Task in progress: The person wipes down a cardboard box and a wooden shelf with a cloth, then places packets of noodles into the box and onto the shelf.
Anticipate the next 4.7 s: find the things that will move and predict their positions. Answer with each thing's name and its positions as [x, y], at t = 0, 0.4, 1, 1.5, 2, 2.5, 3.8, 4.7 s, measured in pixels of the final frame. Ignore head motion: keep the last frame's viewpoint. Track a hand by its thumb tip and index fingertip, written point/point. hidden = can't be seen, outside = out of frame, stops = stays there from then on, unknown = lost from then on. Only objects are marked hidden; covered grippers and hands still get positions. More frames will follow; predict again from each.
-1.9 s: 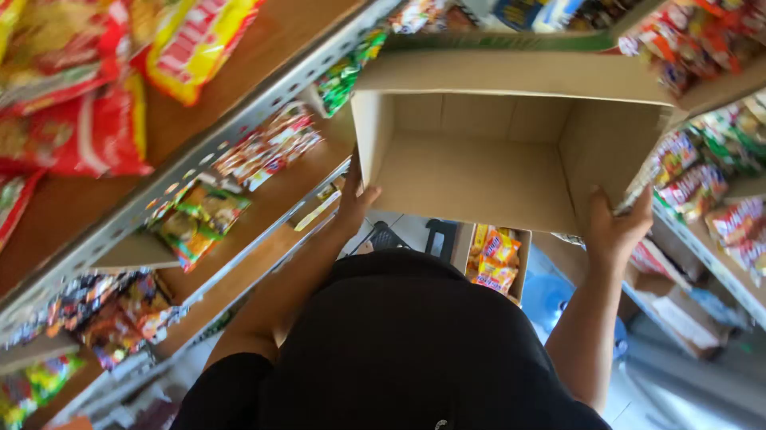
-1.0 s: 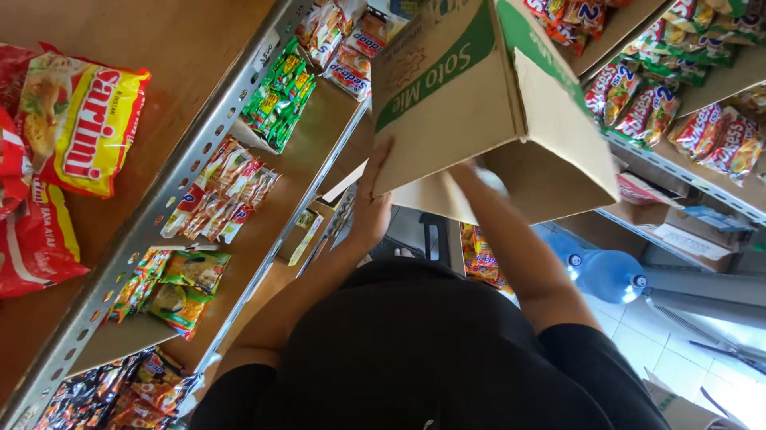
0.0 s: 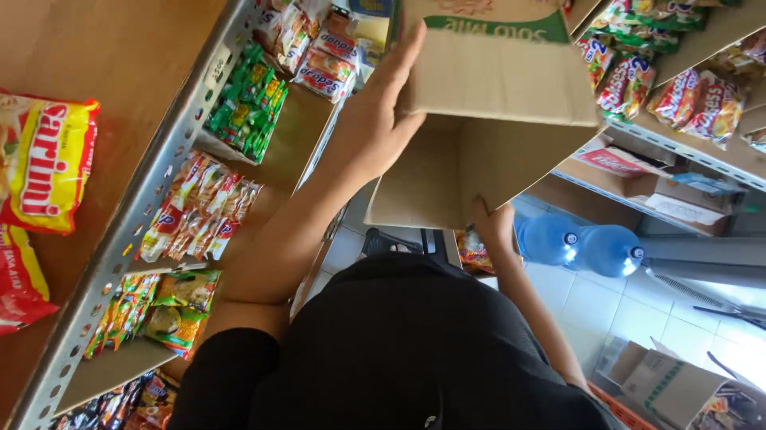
Soto Mie cardboard box: [485, 113] [533, 97] [543, 109] [492, 119] [485, 119] [492, 110] [505, 126] [468, 119]
checkered cloth: [474, 242] [467, 238] hidden hidden [548, 245] [498, 240] [465, 221] [465, 164]
left hand: [411, 114]/[421, 36] [382, 144]/[386, 109] [390, 143]/[395, 116] [384, 138]/[399, 109] [388, 114]/[413, 79] [427, 92]/[450, 57] [429, 192]/[436, 191] [394, 181]/[396, 185]
right hand: [475, 201]/[477, 198] [491, 195]/[493, 186] [409, 118]/[417, 102] [382, 157]/[398, 127] [524, 249]/[531, 240] [520, 205]/[515, 207] [455, 155]/[457, 142] [448, 150]/[441, 124]

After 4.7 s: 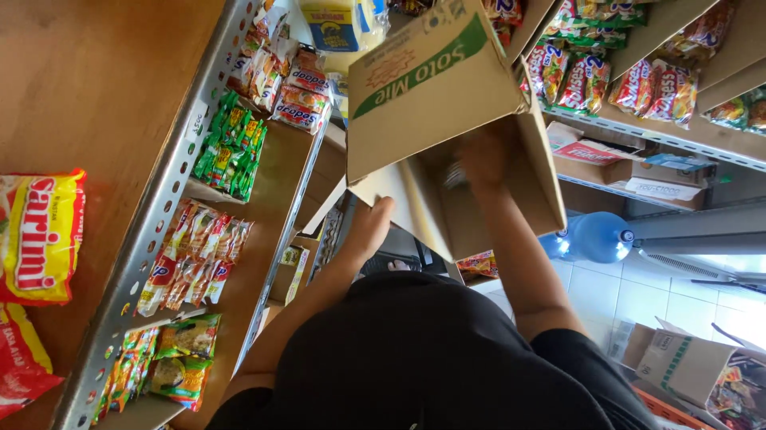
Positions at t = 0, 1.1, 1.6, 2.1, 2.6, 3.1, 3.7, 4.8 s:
Soto Mie cardboard box: [452, 131] [430, 86] [426, 135] [387, 190] [384, 188] [383, 189] [400, 156] [384, 175]
checkered cloth: [456, 174] [557, 244] [415, 161] [428, 177] [433, 186] [457, 212] [440, 169] [449, 163]
left hand: [388, 201]/[390, 204] [363, 166]/[366, 161] [363, 193]/[360, 153] [347, 202]/[353, 165] [350, 198]/[350, 166] [356, 220]/[340, 245] [369, 179]/[395, 176] [390, 171]/[422, 164]
right hand: [437, 163]/[427, 138] [565, 238]/[577, 235] [431, 199]/[416, 181] [406, 202]/[430, 175] [419, 207]/[436, 196] [435, 216]/[452, 206] [411, 164]/[413, 148] [426, 212]/[430, 165]

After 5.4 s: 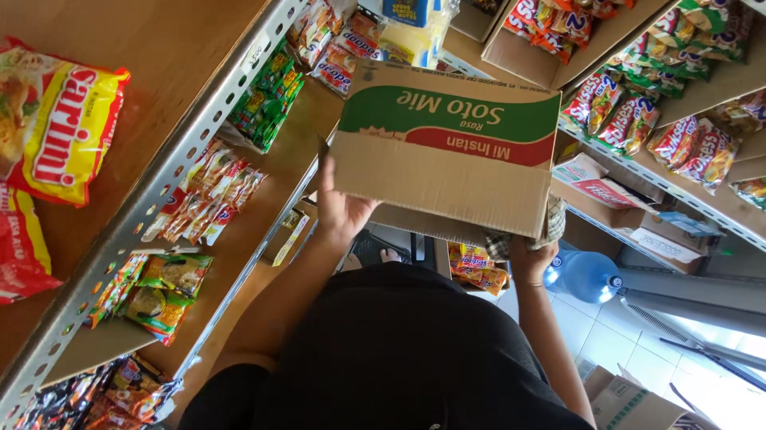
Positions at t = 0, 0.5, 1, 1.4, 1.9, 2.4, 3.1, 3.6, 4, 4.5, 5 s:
Soto Mie cardboard box: [445, 153] [422, 136] [413, 132] [420, 166] [424, 147] [408, 156] [415, 116] [439, 131] [425, 116] [414, 118] [401, 125]
checkered cloth: [539, 229] [426, 180] [451, 183] [404, 252] [444, 190] [478, 174] [480, 182] [494, 207] [437, 169] [468, 188] [456, 205]
left hand: [318, 155]/[367, 150] [369, 173]/[404, 173] [341, 169]/[394, 159] [344, 165]/[383, 156] [351, 176]/[383, 169] [360, 188]/[391, 187] [465, 200]/[479, 197] [366, 140]/[410, 131] [396, 168]/[419, 168] [374, 158]/[419, 155] [375, 169]/[393, 167]
right hand: [518, 223]/[533, 213] [417, 209]/[422, 177] [420, 202]/[444, 152] [407, 278]/[405, 256] [440, 183]/[445, 156] [486, 112]/[495, 101] [444, 204]/[455, 183] [473, 208]/[485, 194] [453, 188]/[448, 169] [452, 183]/[478, 154] [450, 194]/[445, 183]

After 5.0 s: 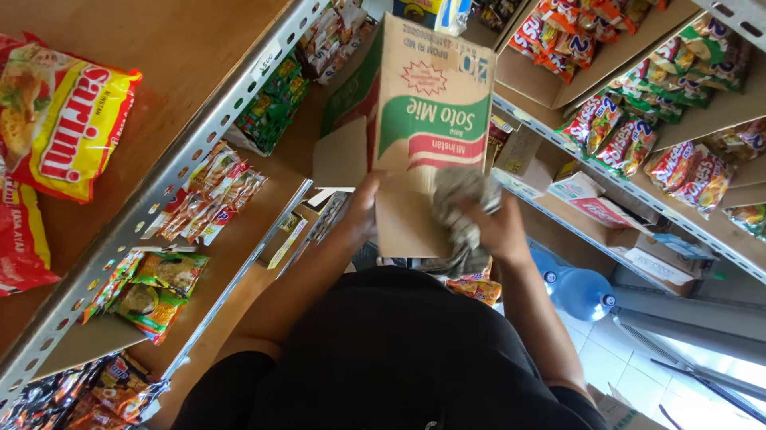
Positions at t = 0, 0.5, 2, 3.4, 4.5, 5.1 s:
Soto Mie cardboard box: [413, 131] [427, 147] [458, 122] [453, 120] [422, 130] [410, 141]
checkered cloth: [464, 213] [487, 188] [480, 237] [512, 234] [475, 109] [487, 199]
left hand: [384, 174]/[402, 172] [381, 171]/[414, 170] [407, 165]/[438, 153] [364, 146]/[404, 136] [369, 177]/[402, 173] [429, 175]/[442, 154]
right hand: [459, 201]/[454, 190] [484, 178]/[484, 158] [514, 216]/[517, 203] [496, 246]/[510, 222] [448, 134]/[469, 105] [458, 231]/[482, 187]

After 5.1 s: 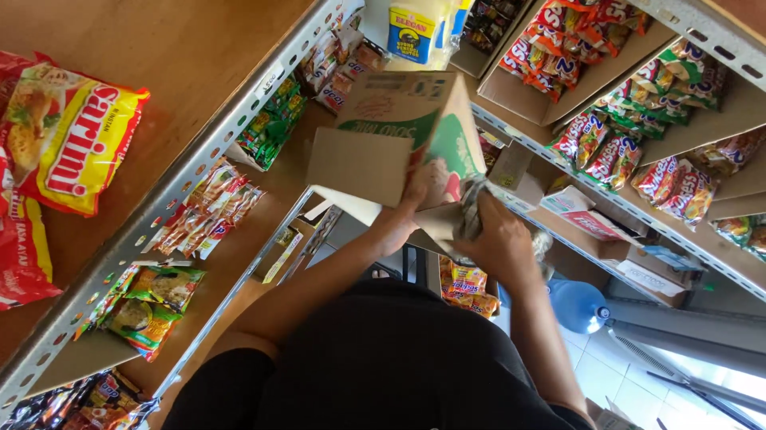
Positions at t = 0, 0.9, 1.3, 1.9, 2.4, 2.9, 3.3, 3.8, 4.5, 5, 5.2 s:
Soto Mie cardboard box: [401, 153] [439, 150] [407, 145] [450, 167] [441, 177] [434, 147] [435, 173] [460, 156] [450, 127] [523, 45] [466, 14]
checkered cloth: [476, 209] [501, 195] [465, 241] [456, 200] [512, 199] [510, 180] [526, 219] [649, 265] [502, 242] [606, 237] [573, 208]
left hand: [420, 185]/[433, 166] [383, 184]/[421, 180] [331, 145]/[390, 141] [371, 180]/[410, 181] [378, 191]/[412, 186] [446, 260]/[453, 260] [448, 264]/[460, 252] [442, 142]/[479, 143] [496, 199]/[505, 151] [371, 200]/[382, 182] [318, 203]/[308, 184]
right hand: [449, 240]/[471, 197] [489, 197]/[505, 184] [463, 251]/[467, 227] [454, 226]/[443, 184] [543, 147]/[540, 134] [507, 200]/[511, 189] [522, 150]/[526, 145] [750, 324]/outside [571, 203]/[578, 170] [720, 164]/[720, 145] [659, 125]/[657, 118]

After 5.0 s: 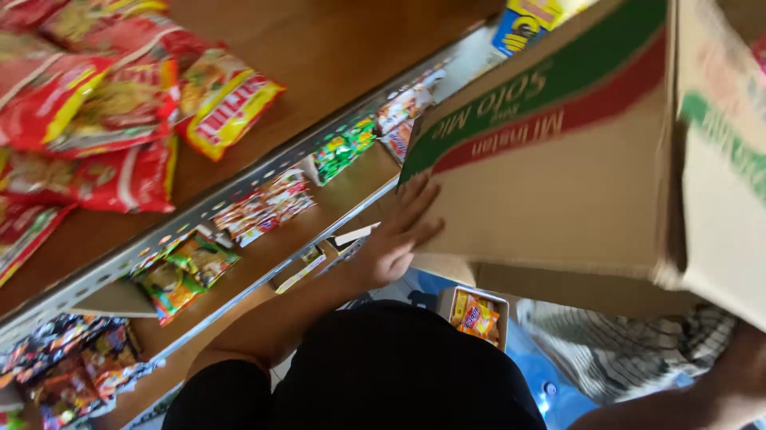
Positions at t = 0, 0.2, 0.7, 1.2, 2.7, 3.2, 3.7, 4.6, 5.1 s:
Soto Mie cardboard box: [592, 155] [555, 120] [517, 113] [489, 46] [414, 37] [364, 19] [373, 10] outside outside
checkered cloth: [622, 346] [598, 308] [518, 250] [483, 177] [488, 149] [446, 110] [438, 144] [426, 134] [430, 151]
yellow and red Sarimi noodle packet: [227, 103] [227, 103] [227, 103] [227, 103] [227, 103] [227, 103] [243, 76] [254, 75] [258, 108]
left hand: [425, 237]/[445, 224] [388, 224]/[393, 203] [370, 201]/[357, 182] [379, 172]/[378, 148] [303, 122]/[311, 96] [303, 156]/[286, 118] [312, 109]/[281, 77] [276, 139]/[282, 104] [309, 168]/[290, 122]
right hand: [743, 310]/[745, 293] [693, 257]/[692, 252] [624, 150]/[636, 141] [542, 71]/[541, 66] outside outside [433, 43]/[453, 58] [427, 3]/[441, 18] [425, 61]/[426, 64]

